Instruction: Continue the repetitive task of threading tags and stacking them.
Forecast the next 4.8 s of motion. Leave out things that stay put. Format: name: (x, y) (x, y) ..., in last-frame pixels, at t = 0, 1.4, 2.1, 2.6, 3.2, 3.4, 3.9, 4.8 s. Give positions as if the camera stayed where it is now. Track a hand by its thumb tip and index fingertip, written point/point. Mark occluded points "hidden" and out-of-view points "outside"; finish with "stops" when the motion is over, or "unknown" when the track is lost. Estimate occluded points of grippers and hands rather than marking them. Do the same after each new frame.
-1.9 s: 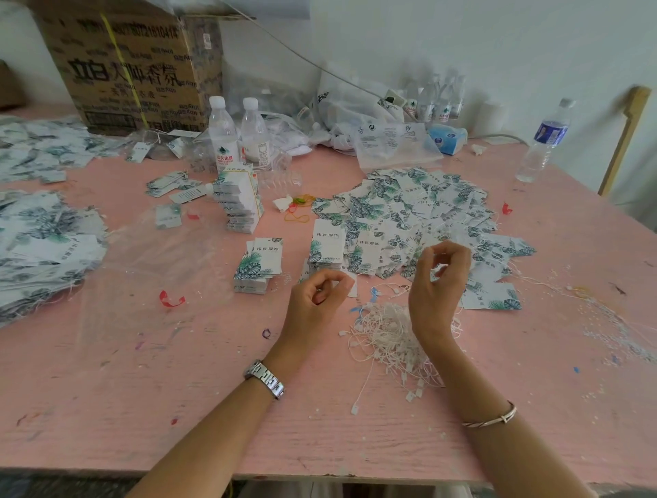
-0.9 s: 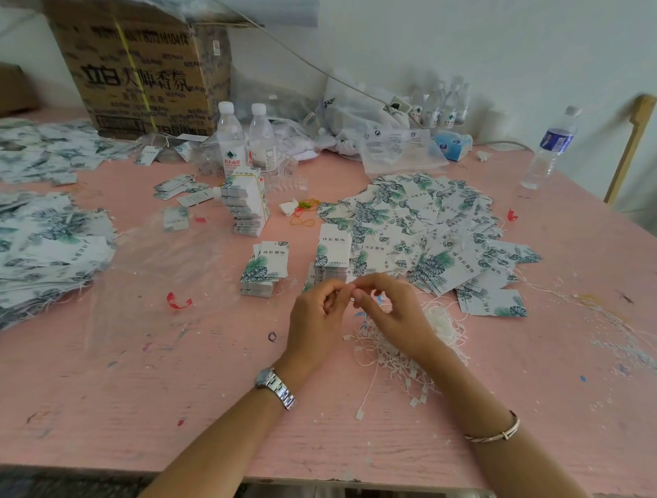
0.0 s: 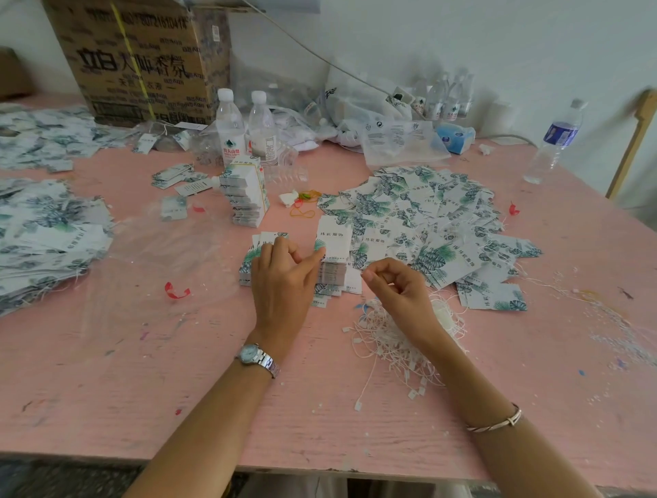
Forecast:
long leaf-print tag: (334, 238) (353, 301) (360, 316) (358, 318) (361, 317) (361, 316) (356, 328) (363, 322)
left hand: (312, 257)/(316, 246) (335, 263)/(329, 247) (349, 274)/(349, 271) (355, 282)/(353, 277) (350, 282)/(353, 266) (350, 281)/(348, 264) (353, 283)/(350, 267) (278, 273)/(269, 255)
right hand: (366, 271)/(365, 278) (358, 279)/(356, 281) (370, 287)/(358, 278) (360, 281)/(361, 288) (362, 274)/(355, 282) (376, 260)/(358, 254) (363, 274)/(355, 271) (367, 276)/(367, 280)

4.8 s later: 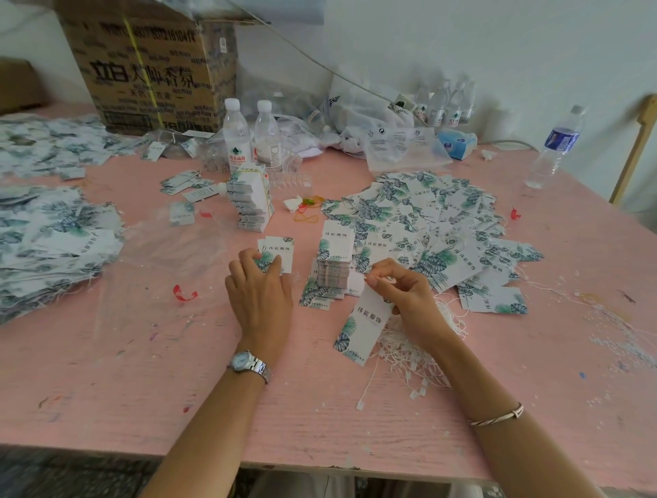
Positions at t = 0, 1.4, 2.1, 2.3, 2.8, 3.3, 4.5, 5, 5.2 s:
long leaf-print tag: (364, 323) (362, 330) (358, 336) (356, 338) (363, 345) (356, 354) (354, 334) (350, 333) (347, 334)
short leaf-print tag: (277, 254) (355, 269) (353, 287) (353, 287) (363, 300) (362, 308) (347, 309) stops
white tag string: (368, 277) (371, 280) (368, 282) (368, 283) (374, 270) (362, 274) (365, 275) (357, 283) (358, 290)
left hand: (282, 276)/(274, 259) (349, 279)/(351, 276) (328, 264)/(325, 251) (328, 265)/(335, 252) (350, 274)/(351, 262) (365, 279)/(357, 263) (341, 273)/(338, 277) (342, 273)/(342, 275) (346, 274)/(346, 271)
right hand: (369, 278)/(369, 283) (372, 273)/(370, 277) (366, 282)/(367, 281) (366, 284)/(367, 286) (372, 274)/(366, 277) (371, 281)/(364, 280) (396, 274)/(384, 265) (367, 294)/(365, 288) (365, 306)/(362, 301)

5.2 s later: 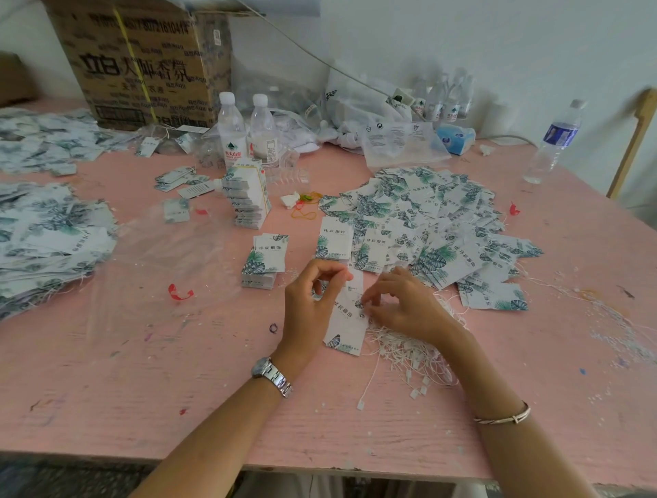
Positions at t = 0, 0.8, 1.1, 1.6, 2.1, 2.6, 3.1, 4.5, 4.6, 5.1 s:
long leaf-print tag: (347, 333) (355, 330) (350, 333) (345, 341) (345, 342) (348, 346) (346, 350) (352, 348) (351, 348) (368, 312)
short leaf-print tag: (348, 307) (356, 309) (357, 310) (352, 319) (354, 320) (361, 326) (360, 328) (379, 317) (382, 316) (368, 278)
white tag string: (357, 287) (368, 272) (363, 274) (363, 278) (364, 282) (367, 290) (363, 291) (402, 254) (405, 254) (375, 258)
left hand: (345, 272)/(345, 269) (353, 280)/(355, 276) (355, 284)/(355, 282) (356, 285)/(355, 284) (361, 287)/(362, 287) (365, 294)/(360, 295) (362, 293)/(356, 295) (358, 295)/(366, 281) (359, 296)/(366, 279) (337, 266)/(332, 252)
right hand: (364, 304)/(361, 299) (378, 276)/(378, 268) (371, 278)/(367, 274) (367, 282)/(366, 277) (368, 285)/(365, 281) (367, 289)/(366, 289) (363, 292)/(361, 290) (407, 253)/(404, 248) (410, 250)/(408, 247) (388, 259)/(374, 258)

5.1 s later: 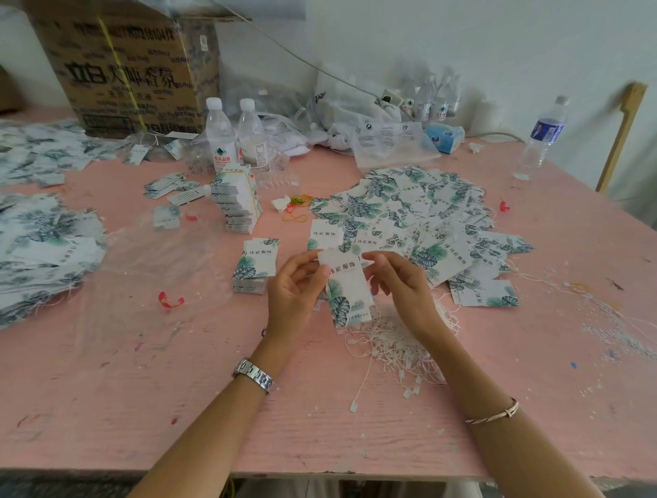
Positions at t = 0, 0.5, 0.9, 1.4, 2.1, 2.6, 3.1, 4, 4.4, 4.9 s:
long leaf-print tag: (359, 313) (383, 245) (432, 265) (422, 267) hidden hidden hidden hidden hidden hidden
short leaf-print tag: (347, 281) (375, 233) (433, 259) (439, 261) stops
white tag string: hidden hidden hidden hidden hidden hidden (411, 249) (361, 289) (358, 288) (358, 277)
left hand: (327, 269)/(321, 254) (320, 268)/(318, 261) (355, 305)/(357, 300) (357, 312)/(358, 306) (345, 296)/(339, 294) (328, 276)/(321, 276) (336, 282)/(330, 281) (357, 291)/(357, 281) (352, 287)/(347, 283) (311, 264)/(314, 247)
right hand: (377, 260)/(364, 259) (399, 253)/(395, 245) (463, 252)/(470, 244) (438, 258)/(447, 246) (386, 259)/(382, 257) (359, 291)/(365, 297) (415, 241)/(409, 250) (359, 287)/(363, 300) (360, 288)/(358, 292) (363, 278)/(361, 284)

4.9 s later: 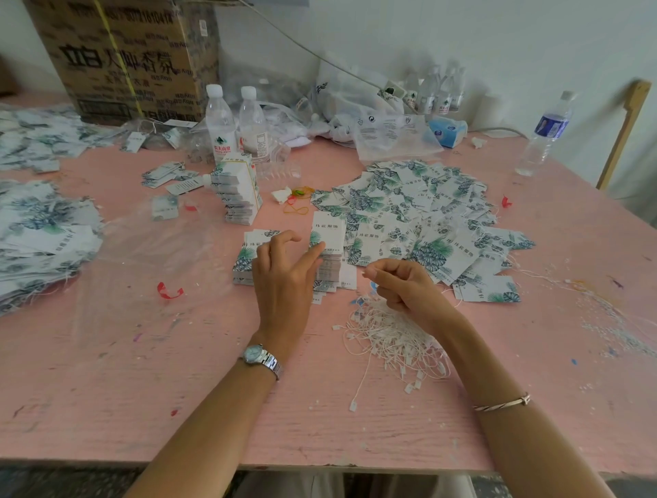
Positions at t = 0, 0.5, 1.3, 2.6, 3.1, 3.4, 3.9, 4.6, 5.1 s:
long leaf-print tag: (327, 233) (330, 240) (363, 265) (366, 301) (353, 310) (347, 316) (352, 316) (360, 310) (359, 309)
white tag string: (361, 270) (374, 263) (380, 260) (364, 259) (358, 270) (357, 274) (353, 273) (365, 270) (366, 268)
left hand: (313, 256)/(317, 239) (327, 252)/(327, 245) (365, 285)/(364, 277) (360, 283)/(356, 260) (354, 275)/(350, 268) (349, 275)/(343, 273) (350, 275)/(345, 271) (274, 267)/(266, 249) (270, 266)/(265, 261)
right hand: (366, 271)/(363, 278) (377, 259)/(379, 269) (381, 258)/(379, 262) (369, 269)/(365, 268) (363, 279)/(358, 277) (365, 263)/(351, 267) (358, 274)/(354, 278) (367, 268)/(369, 274) (367, 268)/(368, 274)

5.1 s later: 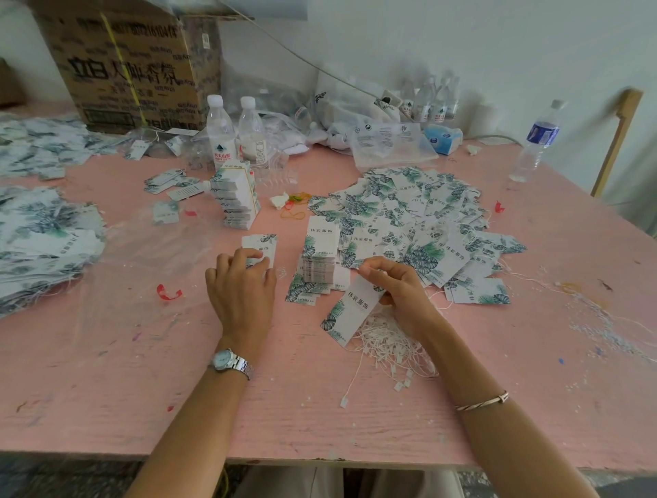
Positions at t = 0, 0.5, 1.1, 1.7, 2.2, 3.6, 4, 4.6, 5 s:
long leaf-print tag: (351, 309) (349, 310) (342, 322) (330, 318) (325, 325) (340, 308) (339, 306) (348, 300) (340, 306)
short leaf-print tag: (261, 247) (310, 237) (343, 276) (347, 297) (350, 305) (331, 307) (328, 302) (334, 297) (342, 293)
white tag string: (358, 270) (354, 269) (354, 274) (359, 268) (347, 270) (352, 279) (341, 276) (353, 268) (360, 268)
left hand: (266, 269)/(261, 264) (309, 257)/(307, 254) (330, 268)/(316, 236) (332, 268)/(333, 260) (343, 274)/(344, 267) (324, 270)/(324, 276) (314, 262)/(311, 267) (327, 265)/(327, 260) (332, 270)/(334, 258)
right hand: (359, 270)/(360, 275) (357, 267)/(357, 272) (355, 275)/(355, 277) (363, 264)/(363, 270) (358, 280)/(349, 278) (375, 279)/(366, 273) (361, 276)/(356, 279) (384, 255)/(373, 261) (391, 265)/(379, 254)

